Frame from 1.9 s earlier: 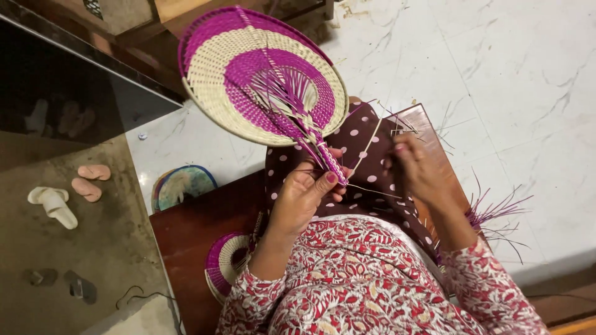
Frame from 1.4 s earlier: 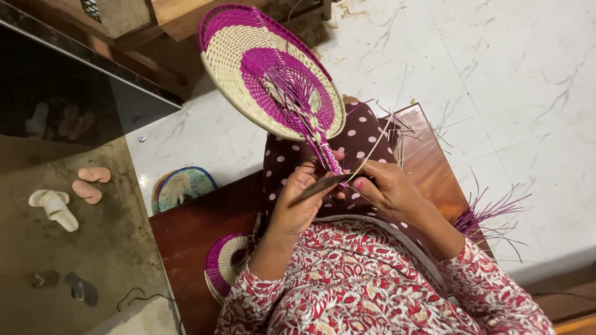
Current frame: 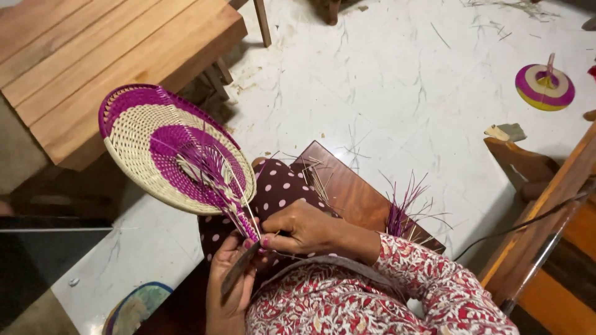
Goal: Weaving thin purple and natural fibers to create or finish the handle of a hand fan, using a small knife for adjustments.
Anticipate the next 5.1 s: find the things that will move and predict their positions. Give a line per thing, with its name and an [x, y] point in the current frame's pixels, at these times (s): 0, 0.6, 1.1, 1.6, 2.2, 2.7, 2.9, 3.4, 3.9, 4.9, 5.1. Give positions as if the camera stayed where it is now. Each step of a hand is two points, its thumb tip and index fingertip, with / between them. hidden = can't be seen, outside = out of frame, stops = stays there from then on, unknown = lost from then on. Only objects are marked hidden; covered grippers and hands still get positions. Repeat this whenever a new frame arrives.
purple and cream woven hand fan: [182, 154] [177, 160] [151, 163] [54, 223] [143, 199] [70, 219] [12, 249] outside outside outside outside
small curved knife: [242, 263] [245, 269] [241, 271] [259, 204] [339, 202] [323, 214] stops
left hand: [248, 244]/[253, 223] [246, 246]/[248, 229] [244, 251]/[246, 228] [181, 263]/[179, 242] [235, 262]/[239, 241] [203, 266]/[206, 247] [178, 269]/[178, 248] [166, 271]/[165, 252] [160, 276]/[160, 254] [168, 271]/[157, 262] [173, 266]/[154, 252]
right hand: [262, 241]/[281, 246] [262, 251]/[283, 256] [261, 254]/[281, 263] [279, 197]/[293, 215] [338, 208]/[344, 206] [242, 207]/[249, 209] [228, 220]/[221, 218] [192, 262]/[187, 260] [214, 265]/[189, 259] [206, 257]/[189, 249] [205, 257]/[192, 247]

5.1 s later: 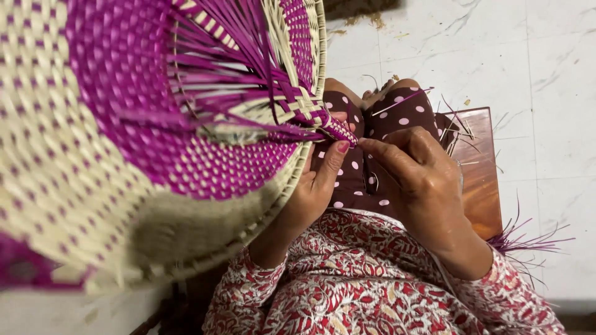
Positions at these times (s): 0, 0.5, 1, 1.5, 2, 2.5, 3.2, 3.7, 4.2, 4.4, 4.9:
purple and cream woven hand fan: [154, 102] [184, 61] [212, 55] [221, 47] [242, 86] [236, 92] [205, 80] [201, 73] [194, 68] [191, 66] [183, 68]
left hand: [351, 152]/[342, 121] [350, 145]/[351, 122] [358, 145]/[353, 121] [368, 154]/[365, 130] [355, 172]/[360, 157] [339, 177]/[318, 186] [353, 178]/[354, 156] [353, 179]/[358, 158] [359, 185]/[364, 162] stops
right hand: [365, 160]/[365, 141] [377, 153]/[373, 143] [380, 150]/[373, 145] [396, 152]/[376, 151] [373, 179]/[373, 167] [372, 187]/[371, 177] [376, 182]/[369, 176] [379, 183]/[372, 175] [386, 185]/[379, 197] [379, 188]/[376, 198] [377, 193]/[378, 200]

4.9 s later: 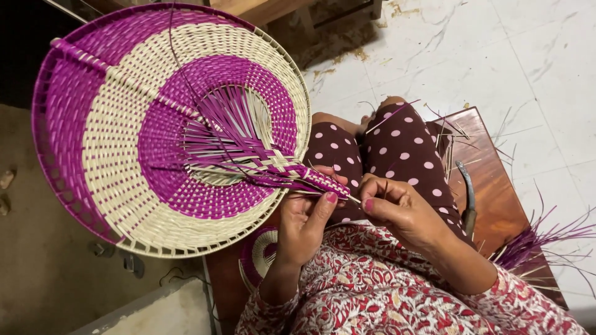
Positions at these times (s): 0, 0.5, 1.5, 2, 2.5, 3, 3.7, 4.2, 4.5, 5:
purple and cream woven hand fan: [182, 132] [181, 129] [190, 127] [210, 114] [229, 103] [222, 113] [229, 111] [226, 111] [248, 95] [287, 96]
left hand: [334, 195]/[336, 174] [339, 199]/[342, 177] [345, 201]/[352, 185] [345, 198]/[350, 182] [342, 192]/[343, 172] [337, 194]/[336, 169] [343, 201]/[344, 176] [343, 199]/[346, 177] [345, 199]/[348, 174] [352, 199]/[358, 179]
right hand: [362, 202]/[365, 209] [356, 201]/[358, 207] [356, 200]/[360, 207] [355, 198]/[361, 205] [358, 202]/[359, 207] [360, 203]/[361, 213] [356, 205]/[365, 215] [358, 202]/[362, 211] [369, 193]/[363, 191] [363, 205]/[356, 201]

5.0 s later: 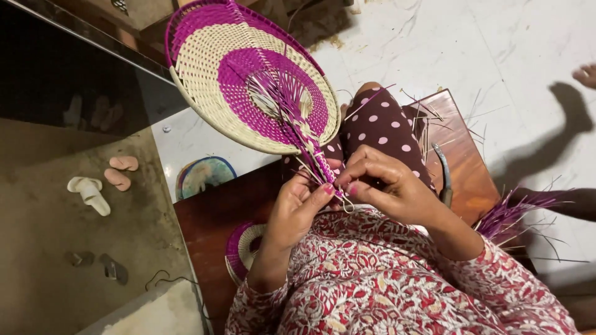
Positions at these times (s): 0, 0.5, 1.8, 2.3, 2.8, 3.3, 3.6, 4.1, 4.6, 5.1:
purple and cream woven hand fan: [259, 82] [260, 84] [212, 96] [250, 90] [234, 93] [236, 96] [254, 100] [219, 97] [196, 105] [162, 130]
left hand: [332, 184]/[337, 164] [334, 185]/[338, 167] [319, 183]/[321, 161] [333, 187]/[338, 164] [327, 188]/[330, 165] [327, 186]/[331, 162] [324, 186]/[331, 164] [323, 184]/[325, 160] [322, 182]/[322, 158] [322, 183]/[324, 164]
right hand: [343, 188]/[336, 185] [337, 183]/[335, 183] [348, 182]/[348, 189] [340, 182]/[335, 180] [335, 171]/[330, 175] [340, 155]/[335, 158] [345, 155]/[339, 158] [359, 173]/[356, 177] [348, 185]/[347, 188] [355, 175]/[342, 189]

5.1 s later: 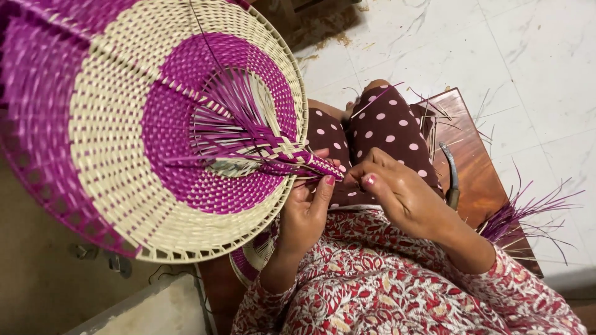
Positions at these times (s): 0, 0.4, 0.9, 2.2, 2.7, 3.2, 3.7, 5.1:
purple and cream woven hand fan: [172, 126] [148, 122] [144, 137] [173, 133] [175, 157] [201, 144] [175, 158] [176, 148]
left hand: [332, 181]/[333, 162] [321, 181]/[319, 156] [327, 182]/[323, 159] [330, 181]/[330, 161] [328, 182]/[325, 166] [323, 183]/[323, 166] [321, 185]/[317, 165] [321, 183]/[325, 164]
right hand: [366, 175]/[351, 188] [357, 176]/[358, 171] [349, 181]/[356, 182] [350, 178]/[351, 177] [353, 179]/[352, 175] [351, 178]/[350, 174] [378, 167]/[372, 157] [349, 190]/[352, 193]

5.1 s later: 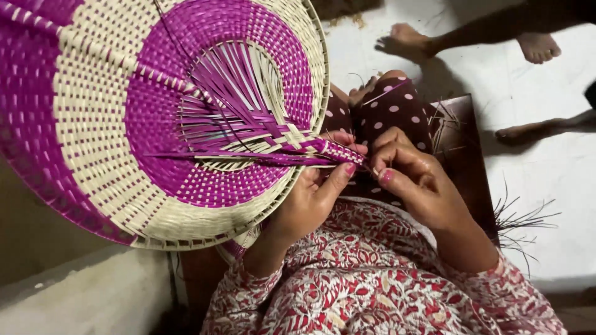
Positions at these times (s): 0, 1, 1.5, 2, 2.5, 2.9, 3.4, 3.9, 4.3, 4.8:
purple and cream woven hand fan: [172, 107] [169, 97] [173, 107] [175, 84] [196, 88] [208, 72] [259, 17] [301, 34] [312, 38] [336, 45]
left hand: [353, 168]/[356, 146] [355, 157]/[359, 140] [347, 157]/[348, 136] [322, 126]/[327, 100] [341, 150]/[343, 126] [347, 162]/[340, 135] [339, 166]/[339, 124] [348, 176]/[354, 153] [355, 171]/[362, 147] [348, 158]/[347, 133]
right hand: [379, 176]/[377, 178] [373, 170]/[378, 179] [367, 167]/[376, 180] [346, 148]/[352, 148] [349, 144]/[349, 147] [361, 150]/[357, 149] [351, 164]/[355, 158] [359, 141]/[359, 138] [359, 134]/[359, 136] [345, 137]/[335, 147]

